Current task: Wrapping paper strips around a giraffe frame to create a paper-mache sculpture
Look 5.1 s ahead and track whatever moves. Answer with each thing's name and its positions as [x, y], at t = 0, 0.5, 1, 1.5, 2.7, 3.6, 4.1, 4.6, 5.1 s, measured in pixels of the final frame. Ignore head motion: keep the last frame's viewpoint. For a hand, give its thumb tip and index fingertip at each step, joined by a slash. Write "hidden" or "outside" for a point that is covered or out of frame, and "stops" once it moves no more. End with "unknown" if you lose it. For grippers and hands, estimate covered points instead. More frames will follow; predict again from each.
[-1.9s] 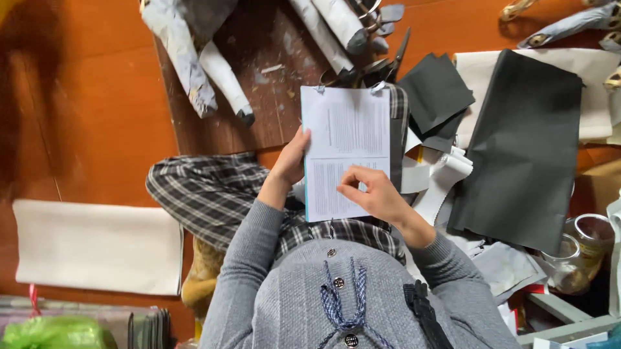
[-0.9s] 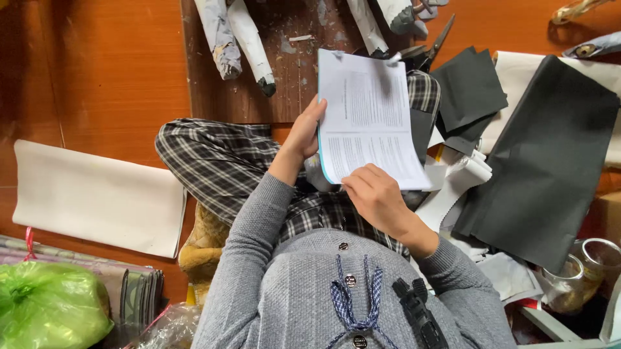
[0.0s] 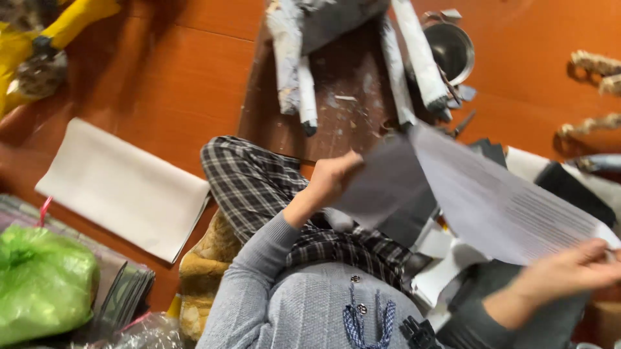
stack of printed pages: [380, 182] [151, 210] [169, 240] stops
single printed sheet: [500, 206] [472, 191] [384, 151] [343, 170] [339, 169] [296, 129] [294, 128] [296, 126] [299, 120]
grey paper-covered giraffe frame: [335, 19] [335, 19] [335, 19] [335, 19] [335, 19] [335, 19] outside stops
left hand: [355, 169]/[362, 164] [94, 223]/[108, 229] [259, 201]/[258, 185] [331, 189]/[334, 178] [301, 165]/[298, 158] [274, 72]/[270, 63] [286, 73]/[288, 93] [287, 73]/[289, 86] [292, 89]/[286, 79]
right hand: [604, 246]/[617, 248] [572, 216]/[595, 204] [470, 169]/[471, 172] [414, 189]/[402, 161] [370, 186]/[375, 183] [309, 61]/[310, 63] [304, 62]/[306, 61] [286, 79]/[297, 77] [304, 78]/[303, 82]

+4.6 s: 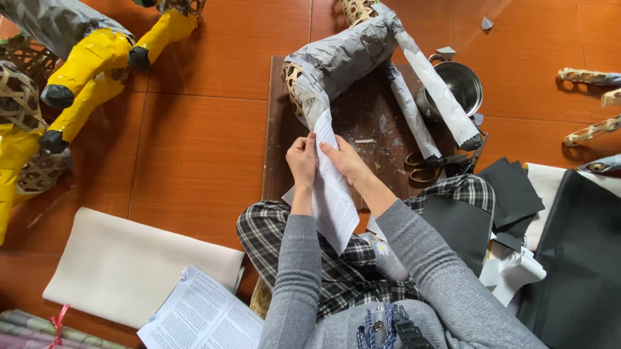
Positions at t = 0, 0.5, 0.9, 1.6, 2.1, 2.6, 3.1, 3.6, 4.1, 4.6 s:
single printed sheet: [331, 184] [335, 178] [342, 175] [333, 161] [330, 164] [328, 165] [323, 149] [320, 138] [319, 145] [321, 145]
grey paper-covered giraffe frame: [344, 56] [345, 57] [345, 61] [348, 62] [344, 63] [341, 64] [340, 62] [338, 67] [336, 66] [330, 69]
left hand: [313, 133]/[316, 144] [332, 153]/[317, 141] [333, 158]/[334, 156] [345, 169]/[334, 155] [343, 164]/[332, 156] [333, 141]/[336, 142] [333, 143]/[323, 143] [329, 149]/[323, 138] [339, 151]/[329, 142] [340, 149]/[339, 149]
right hand: [317, 141]/[323, 135] [334, 137]/[328, 139] [372, 158]/[365, 166] [343, 192]/[338, 194] [372, 205]/[362, 191] [333, 193]/[327, 190] [335, 159]/[330, 159] [323, 155]/[324, 134] [298, 137]/[324, 96] [300, 123]/[319, 108]

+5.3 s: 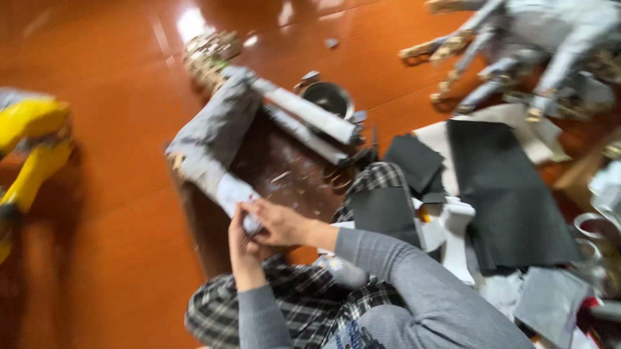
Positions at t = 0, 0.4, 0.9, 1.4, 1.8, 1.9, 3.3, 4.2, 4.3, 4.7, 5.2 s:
single printed sheet: [236, 197] [242, 197] [237, 192] [228, 202] [228, 203] [229, 203] [227, 202] stops
black paper square: [384, 213] [384, 213] [384, 213] [384, 213] [384, 213] [384, 213] [384, 213] [384, 213] [382, 222] [353, 253] [261, 247]
long white paper strip: [335, 239] [335, 239] [335, 239] [335, 239] [335, 239] [335, 239] [335, 239] [335, 239] [335, 239] [396, 235] [380, 232]
left hand: [239, 199]/[253, 202] [243, 202]/[253, 197] [244, 198]/[258, 198] [229, 201]/[243, 204] [231, 200]/[243, 202] [231, 200]/[246, 203] [230, 207]/[239, 210] [260, 250]/[262, 245] [289, 253]/[287, 247] [324, 270]/[303, 235] [243, 252]/[239, 248]
right hand: [252, 236]/[240, 206] [259, 237]/[248, 198] [247, 228]/[240, 193] [259, 230]/[234, 201] [260, 232]/[233, 202] [257, 231]/[232, 201] [429, 175]/[427, 172] [408, 185]/[414, 173] [390, 197]/[399, 178] [339, 234]/[334, 233] [274, 236]/[263, 210]

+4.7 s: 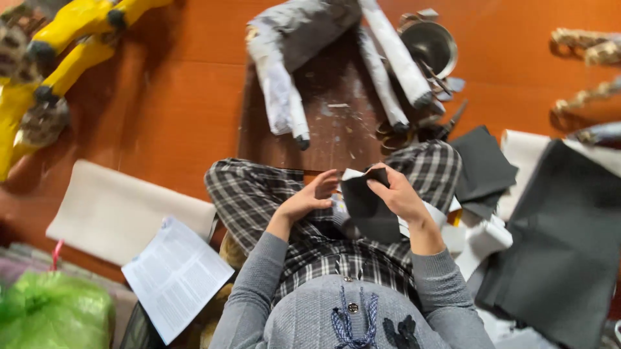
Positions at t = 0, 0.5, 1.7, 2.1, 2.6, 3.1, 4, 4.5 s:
single printed sheet: [281, 107] [281, 107] [275, 89] [274, 90] [278, 91] [278, 95] [278, 93] [274, 93]
black paper square: [370, 206] [292, 156] [273, 123] [283, 122] [291, 121] [286, 125] [281, 124] [276, 123]
long white paper strip: [422, 218] [409, 205] stops
left hand: [336, 207]/[336, 168] [278, 154]/[277, 149] [273, 114]/[274, 115] [272, 99]/[270, 98] [285, 103]/[271, 97] [289, 111]/[281, 103] [287, 111]/[281, 102] [282, 103]/[283, 101]
right hand: [368, 183]/[364, 179] [310, 153]/[312, 125] [273, 99]/[286, 81] [267, 105]/[279, 86] [295, 90]/[290, 80] [295, 122]/[302, 120] [286, 114]/[290, 109] [281, 113]/[278, 110]

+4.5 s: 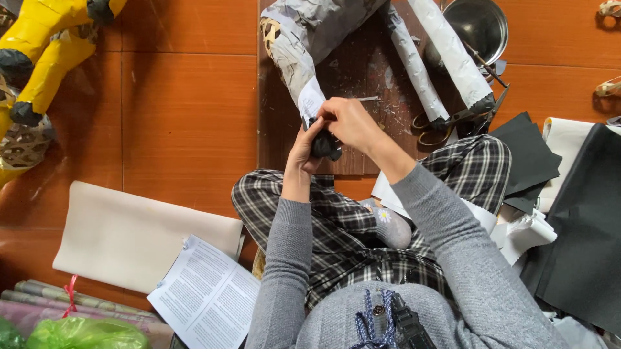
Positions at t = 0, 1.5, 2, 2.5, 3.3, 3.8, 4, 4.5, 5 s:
single printed sheet: [310, 100] [298, 95] [299, 98] [297, 95] [302, 93] [304, 93] [305, 95] [307, 100] [308, 99]
black paper square: [323, 141] [303, 137] [301, 137] [299, 137] [304, 135] [306, 134] [306, 137] [317, 142] [318, 152]
long white paper strip: [390, 197] [436, 210] [464, 154] [476, 29] [553, 32] [473, 52] [472, 52] [443, 81] [348, 136]
grey paper-covered giraffe frame: [325, 19] [338, 13] [350, 2] outside outside outside outside [333, 7] [325, 12]
left hand: [326, 114]/[321, 108] [309, 116]/[304, 117] [298, 112]/[310, 121] [299, 116]/[304, 119] [305, 114]/[309, 116] [308, 114]/[311, 112] [307, 114]/[303, 118] [317, 118]/[312, 118] [295, 106]/[316, 110]
right hand: [323, 124]/[320, 122] [399, 189]/[410, 170] [444, 140]/[440, 134] [473, 19]/[470, 23] [554, 15]/[554, 29] [446, 38]/[442, 44] [444, 37]/[439, 35] [437, 61]/[427, 49] [318, 143]/[307, 125]

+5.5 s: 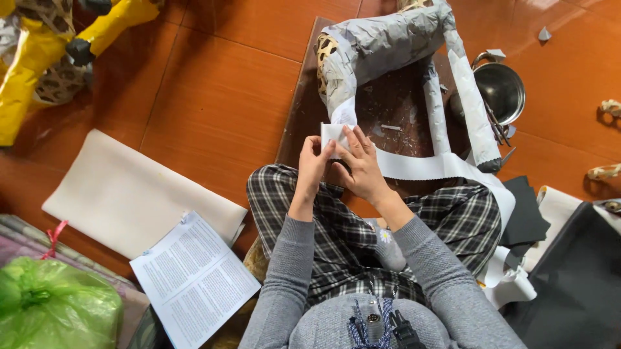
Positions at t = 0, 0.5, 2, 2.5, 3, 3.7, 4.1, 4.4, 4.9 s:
black paper square: [335, 167] [343, 162] hidden [352, 165] [346, 172] [345, 166] [343, 176] [344, 179] [346, 183]
long white paper strip: [398, 165] [389, 151] [405, 150] [409, 143] [334, 141] [379, 117] [383, 127] [386, 124] [373, 134]
grey paper-covered giraffe frame: [386, 44] [389, 44] [388, 46] [386, 45] [386, 50] [380, 46] [380, 53] stops
left hand: [335, 141]/[326, 141] [325, 138]/[325, 144] [351, 126]/[348, 125] [350, 130]/[336, 123] [305, 140]/[265, 130] [358, 128]/[328, 112] [364, 146]/[334, 129] [365, 150]/[332, 123] [347, 143]/[306, 118]
right hand: [331, 164]/[329, 142] [373, 149]/[367, 152] [349, 125]/[363, 113] [333, 134]/[338, 131] [336, 136]/[341, 126] [352, 128]/[355, 143] [418, 149]/[415, 154] [350, 132]/[349, 127] [327, 128]/[327, 123]

